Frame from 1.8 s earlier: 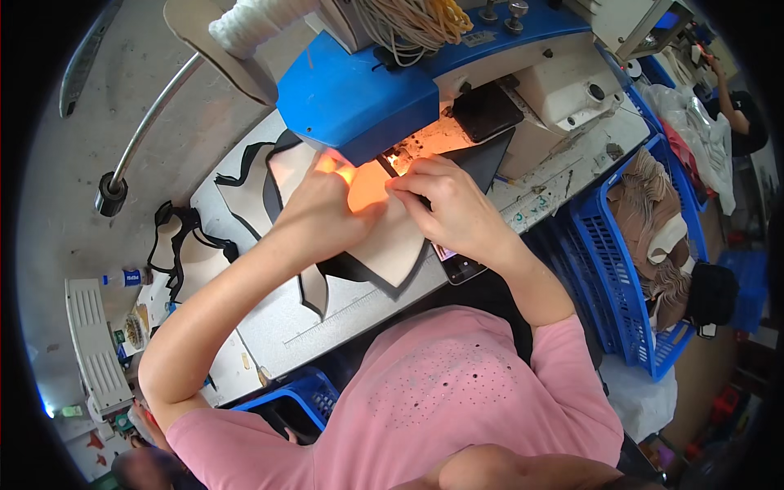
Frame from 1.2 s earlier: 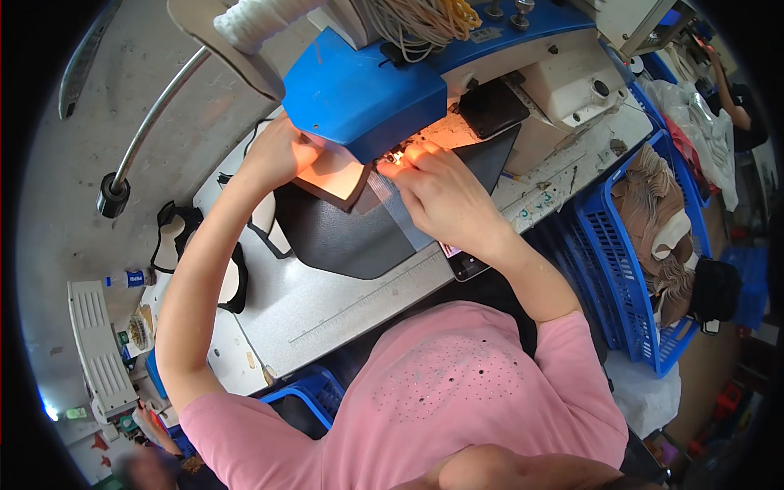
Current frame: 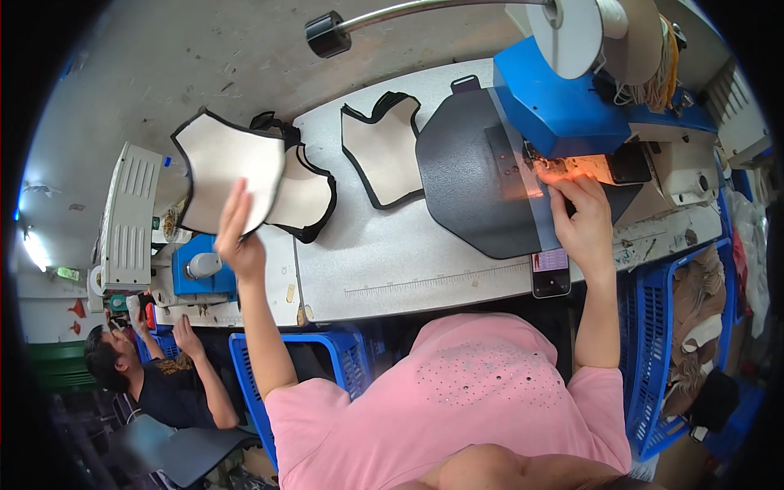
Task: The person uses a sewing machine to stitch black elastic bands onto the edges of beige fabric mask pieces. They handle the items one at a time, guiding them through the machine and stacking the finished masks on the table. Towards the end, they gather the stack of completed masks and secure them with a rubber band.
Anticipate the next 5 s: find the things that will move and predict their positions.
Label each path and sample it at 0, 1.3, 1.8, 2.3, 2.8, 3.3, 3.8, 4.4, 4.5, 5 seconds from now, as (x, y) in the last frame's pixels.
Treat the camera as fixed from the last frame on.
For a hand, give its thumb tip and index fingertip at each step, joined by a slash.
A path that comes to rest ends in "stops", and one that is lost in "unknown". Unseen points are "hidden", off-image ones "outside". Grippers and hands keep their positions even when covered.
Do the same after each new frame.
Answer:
beige fabric piece with black edging: (230, 171) (291, 194) stops
beige fabric piece with black edging: (385, 152) (385, 152) (505, 248) (516, 250) (499, 232) (475, 166) (443, 124) (460, 190) (457, 183) (439, 188)
left hand: (244, 215)/(249, 185) (357, 144)/(361, 148) (503, 236)/(512, 201) (523, 238)/(526, 188) (530, 203)/(518, 175) (501, 190)/(511, 165) (479, 165)/(498, 156) (507, 202)/(522, 182) (501, 200)/(517, 179) (478, 168)/(513, 155)
right hand: (555, 189)/(548, 178) (552, 191)/(545, 179) (531, 232)/(528, 204) (543, 200)/(540, 175) (548, 185)/(544, 172) (548, 187)/(548, 182) (550, 195)/(548, 186) (550, 193)/(546, 181) (550, 190)/(546, 178) (556, 197)/(551, 185)

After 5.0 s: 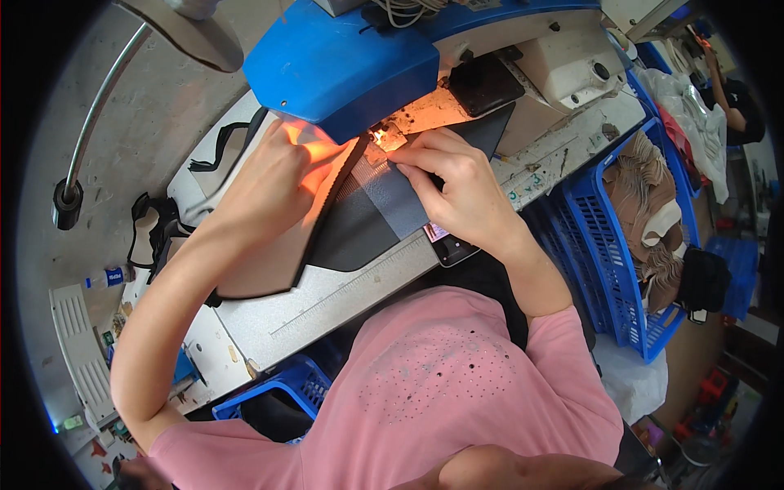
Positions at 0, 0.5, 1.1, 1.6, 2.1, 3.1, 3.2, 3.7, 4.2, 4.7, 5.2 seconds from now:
beige fabric piece with black edging: (272, 220) (359, 229) (318, 181) (261, 192) (175, 281) (189, 271) (189, 271) (188, 270) (192, 264) (182, 271) (182, 271)
beige fabric piece with black edging: (222, 159) (222, 159) (222, 159) (222, 159) (222, 159) (222, 159) (222, 159) (222, 159) (222, 159) (222, 159) (220, 190)
left hand: (312, 173)/(344, 140) (352, 199)/(341, 174) (339, 150)/(329, 135) (299, 201)/(275, 152) (176, 294)/(160, 264) (186, 272)/(177, 267) (184, 274)/(174, 264) (187, 271)/(164, 255) (191, 257)/(182, 248) (176, 247)/(158, 231) (285, 201)/(286, 194)
right hand: (406, 165)/(394, 154) (403, 186)/(390, 173) (385, 166)/(375, 157) (395, 167)/(380, 152) (404, 156)/(387, 144) unknown

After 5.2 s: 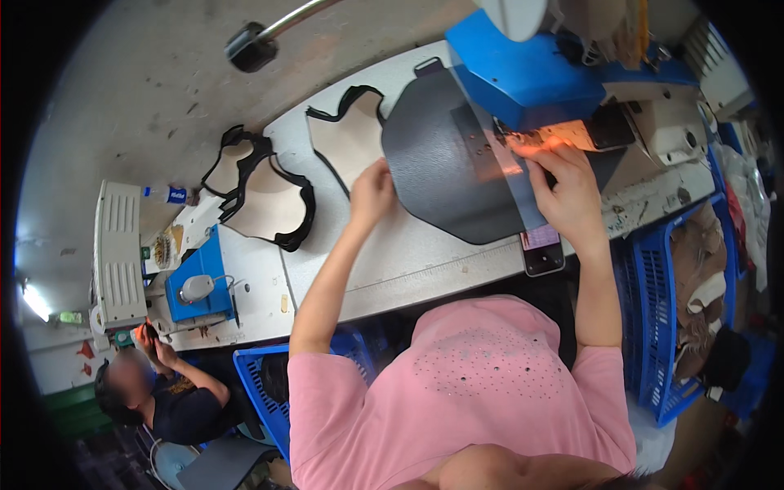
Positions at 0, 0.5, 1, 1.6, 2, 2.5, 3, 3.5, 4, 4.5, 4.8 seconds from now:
beige fabric piece with black edging: (350, 138) (444, 192) (505, 236) (513, 229) (502, 217) (484, 178) (454, 121) (443, 154) (467, 176) (439, 168) (493, 210)
left hand: (389, 175)/(391, 169) (486, 270)/(488, 260) (503, 236)/(497, 184) (505, 224)/(500, 180) (507, 204)/(494, 171) (508, 190)/(490, 154) (472, 157)/(483, 139) (481, 166)/(488, 142) (484, 188)/(496, 159) (452, 155)/(472, 136) (488, 181)/(486, 153)
right hand: (534, 162)/(523, 151) (484, 196)/(475, 177) (527, 178)/(526, 159) (524, 168)/(519, 148) (523, 151)/(521, 144) (532, 165)/(528, 149) (530, 164)/(527, 149) (534, 168)/(531, 162) (529, 170)/(524, 157) (534, 172)/(526, 159) (534, 174)/(526, 164)

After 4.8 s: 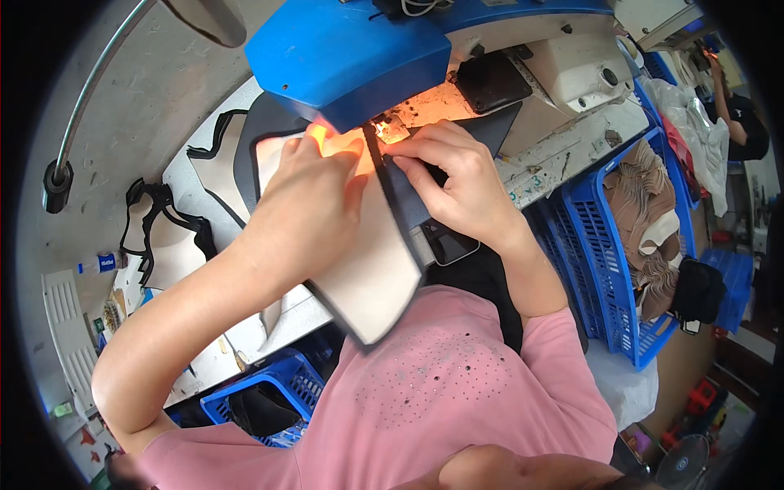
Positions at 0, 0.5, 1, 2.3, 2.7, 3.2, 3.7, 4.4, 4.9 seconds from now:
beige fabric piece with black edging: (337, 233) (344, 196) (306, 151) (170, 265) (168, 251) stops
beige fabric piece with black edging: (220, 165) (220, 165) (220, 165) (220, 165) (220, 165) (217, 184) (265, 247) (362, 251) (346, 226)
left hand: (353, 186)/(349, 152) (357, 179)/(326, 133) (297, 108)/(298, 97) (207, 267)/(204, 249) (239, 227)/(229, 222) (245, 187)/(247, 188) (346, 247)/(349, 233) (381, 221)/(366, 179) (371, 183)/(351, 152)
right hand: (406, 162)/(395, 153) (398, 168)/(389, 165) (384, 163)/(367, 145) (411, 151)/(397, 137) (413, 152)/(398, 137) (407, 154)/(395, 144) (369, 211)/(358, 189) (399, 162)/(391, 147) (400, 149)/(397, 135)

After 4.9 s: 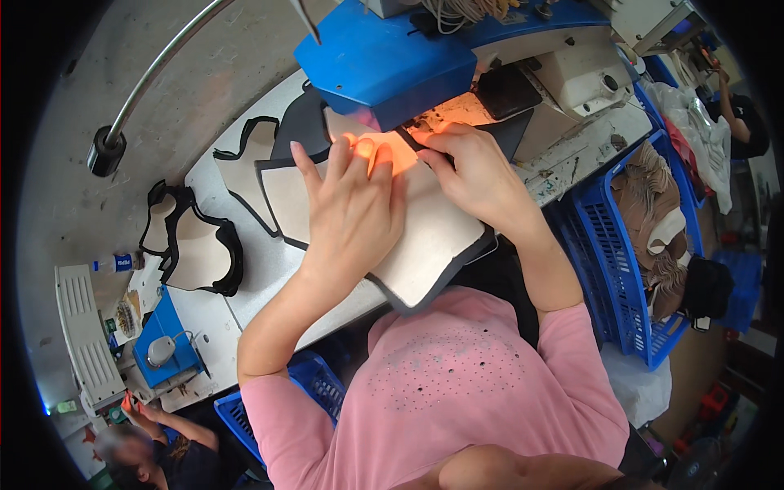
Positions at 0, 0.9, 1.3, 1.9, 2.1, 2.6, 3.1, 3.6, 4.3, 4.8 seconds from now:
beige fabric piece with black edging: (386, 214) (291, 132) (330, 196) (306, 192) (313, 203) (392, 214) (357, 169) (309, 194) (183, 228) (193, 253)
left hand: (400, 183)/(381, 154) (348, 154)/(370, 133) (387, 192)/(381, 160) (352, 161)/(380, 137) (342, 158)/(366, 137) (395, 189)/(373, 158) (370, 145)/(367, 125) (335, 217)/(322, 155) (181, 260)/(168, 235) (220, 274)/(221, 265)
right hand: (426, 153)/(423, 140) (438, 161)/(431, 151) (432, 173)/(423, 159) (437, 165)/(425, 153) (443, 167)/(427, 154) (437, 182)/(425, 169) (418, 167)/(405, 154) (428, 162)/(415, 150) (439, 156)/(431, 149) (441, 156)/(429, 147)

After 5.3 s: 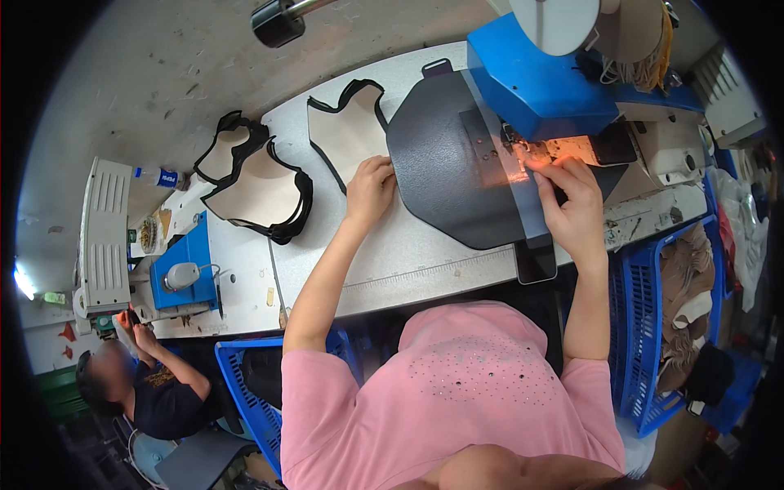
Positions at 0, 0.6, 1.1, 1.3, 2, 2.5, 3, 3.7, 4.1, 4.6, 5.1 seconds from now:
beige fabric piece with black edging: (350, 135) (448, 194) (508, 239) (512, 238) (494, 190) (473, 119) (454, 149) (463, 182) (473, 202) (512, 207) (471, 139)
left hand: (394, 175)/(393, 168) (474, 266)/(482, 248) (502, 232)/(506, 186) (499, 223)/(506, 180) (521, 208)/(492, 158) (463, 156)/(486, 143) (475, 170)/(480, 154) (473, 164)/(494, 145) (463, 160)/(480, 143) (480, 165)/(470, 133) (424, 86)/(432, 69)
right hand: (541, 178)/(535, 166) (495, 206)/(486, 183) (529, 188)/(527, 165) (525, 180)/(522, 155) (542, 179)/(538, 167) (540, 178)/(537, 166) (544, 185)/(540, 174) (539, 180)/(532, 171) (545, 188)/(538, 176) (539, 194)/(530, 180) (521, 176)/(511, 158)

